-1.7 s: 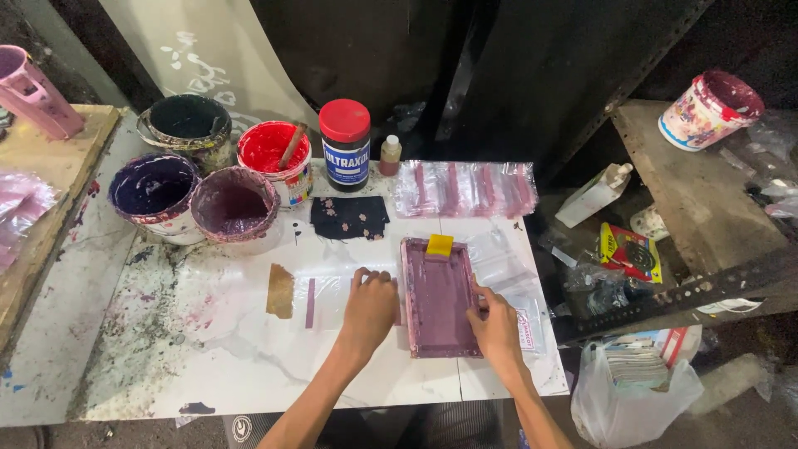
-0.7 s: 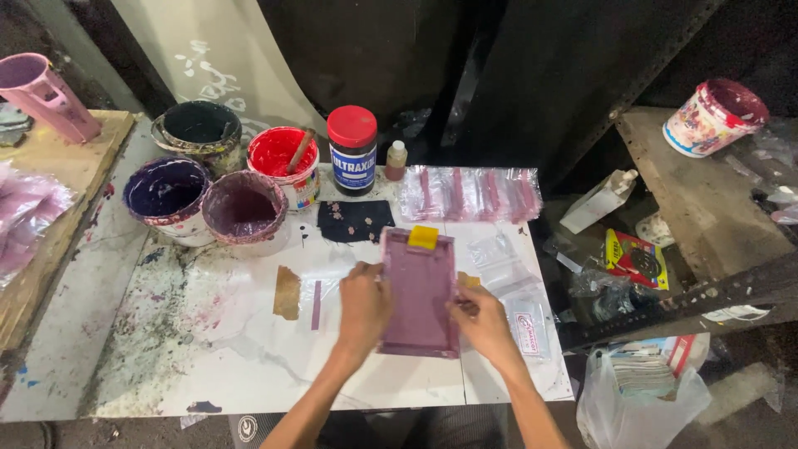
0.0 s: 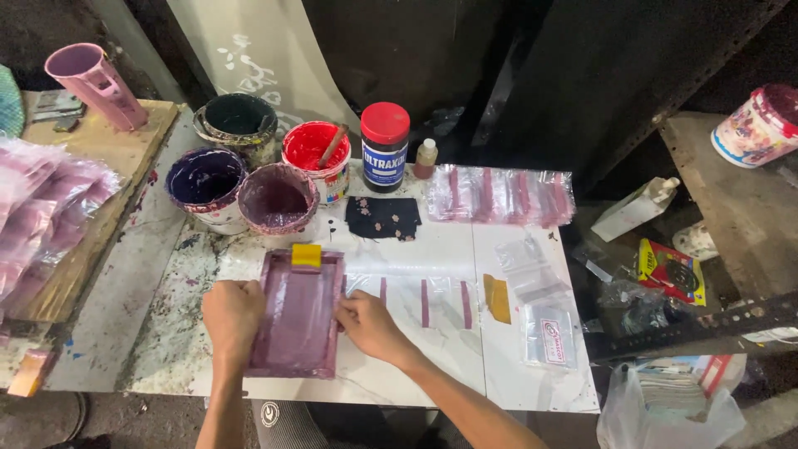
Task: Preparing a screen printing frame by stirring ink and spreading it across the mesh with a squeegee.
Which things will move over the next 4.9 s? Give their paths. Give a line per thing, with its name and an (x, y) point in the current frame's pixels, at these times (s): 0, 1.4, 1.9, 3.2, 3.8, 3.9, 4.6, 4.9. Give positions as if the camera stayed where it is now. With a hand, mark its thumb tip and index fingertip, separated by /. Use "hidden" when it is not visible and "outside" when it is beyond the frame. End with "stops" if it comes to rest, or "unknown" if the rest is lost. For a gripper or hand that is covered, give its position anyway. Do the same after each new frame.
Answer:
purple-stained screen printing frame: (297, 313) (273, 305) stops
small yellow squeegee: (307, 257) (286, 253) stops
clear plastic sheet with purple stripes: (405, 302) (404, 299) (405, 301) (401, 300) (422, 293) (432, 293) (437, 294) (441, 292)
left hand: (249, 295)/(260, 306) (347, 272)/(359, 256) (372, 280)/(386, 265) (413, 285)/(442, 254) (373, 273)/(395, 247) (367, 274)/(385, 250) (358, 291)/(368, 255) (369, 275)/(377, 239)
right hand: (333, 308)/(334, 319) (462, 272)/(458, 262) (473, 284)/(473, 282) (466, 291)/(469, 279) (501, 281)/(511, 275) (510, 280)/(519, 275) (505, 290)/(514, 285) (515, 284)/(519, 278)

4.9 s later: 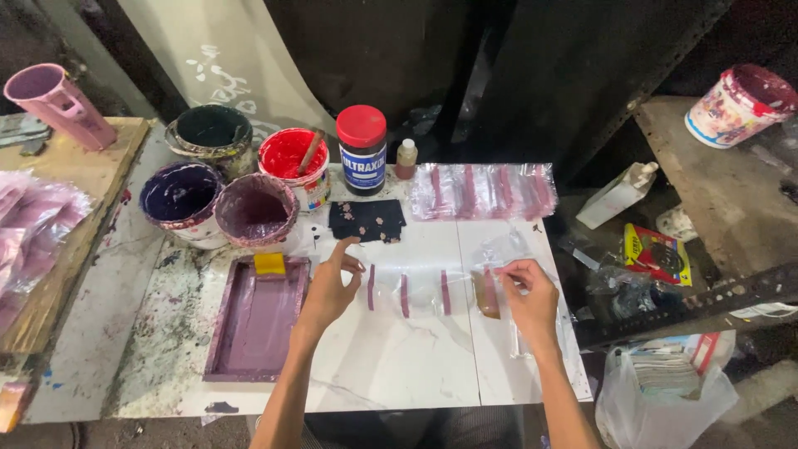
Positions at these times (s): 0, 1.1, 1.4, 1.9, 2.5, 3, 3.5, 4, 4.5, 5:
clear plastic sheet with purple stripes: (426, 292) (490, 191) (490, 190) (482, 186) stops
black cloth with pink spots: (367, 220) (367, 220) (367, 220) (367, 220) (426, 306) (458, 311) (438, 362) (436, 362) (382, 331) (342, 302)
left hand: (355, 280)/(361, 243) (424, 178)/(417, 156) (427, 175)/(421, 158) (399, 187)/(398, 178) (450, 318)/(442, 294) (473, 319)/(484, 293) (445, 376)/(471, 367) (430, 374)/(462, 346) (359, 297)/(356, 282) (316, 233)/(319, 211)
right hand: (501, 278)/(504, 272) (560, 176)/(555, 167) (559, 177)/(554, 168) (549, 180)/(551, 179) (480, 235)/(477, 229) (485, 246)/(480, 239) (483, 249)/(479, 242) (474, 260)/(470, 254) (397, 324)/(386, 307) (340, 300)/(331, 281)

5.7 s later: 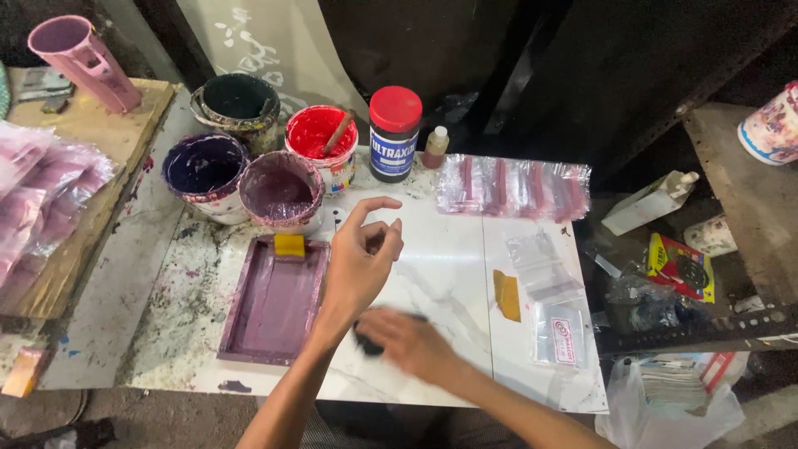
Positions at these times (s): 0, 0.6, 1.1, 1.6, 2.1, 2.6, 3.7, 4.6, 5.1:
purple-stained screen printing frame: (276, 299) (276, 299) (276, 299) (276, 299) (276, 299) (276, 299) (276, 299) (276, 299) (230, 378)
small yellow squeegee: (289, 246) (289, 246) (289, 246) (289, 246) (289, 246) (289, 246) (289, 246) (286, 310) (285, 341)
black cloth with pink spots: (384, 333) (441, 294) (441, 298) (445, 298) (396, 345) (416, 348) (461, 269) (365, 279) (407, 334)
left hand: (395, 227)/(401, 210) (412, 234)/(418, 217) (438, 275)/(430, 285) (415, 254)/(426, 273) (376, 236)/(377, 236) (391, 236)/(389, 236) (380, 242)/(374, 237) (331, 236)/(329, 228) (156, 394)/(137, 372)
right hand: (384, 345)/(361, 327) (424, 310)/(415, 283) (455, 273)/(430, 277) (447, 279)/(445, 289) (418, 365)/(373, 331) (442, 365)/(392, 336) (469, 295)/(447, 256) (363, 285)/(337, 273) (429, 344)/(383, 320)

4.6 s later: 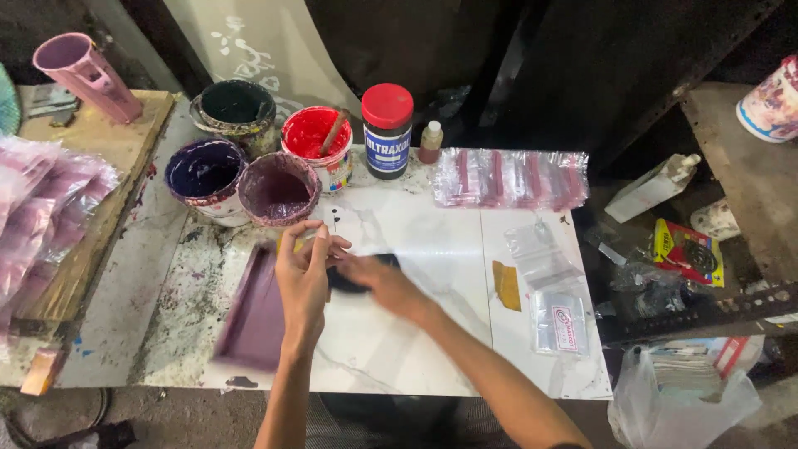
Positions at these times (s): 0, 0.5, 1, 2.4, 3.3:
purple-stained screen printing frame: (264, 308) (235, 373) (277, 342) (280, 310) (272, 299)
small yellow squeegee: (288, 308) (289, 338) (316, 293) (291, 256) (282, 248)
black cloth with pink spots: (363, 273) (404, 325) (400, 315) (418, 278) (415, 271)
left hand: (323, 230)/(320, 223) (162, 388)/(144, 368) (202, 373)/(192, 382) (249, 283)/(254, 286) (247, 274)/(246, 272)
right hand: (362, 280)/(335, 269) (427, 335)/(380, 312) (422, 326)/(377, 301) (426, 298)/(404, 263) (423, 290)/(399, 255)

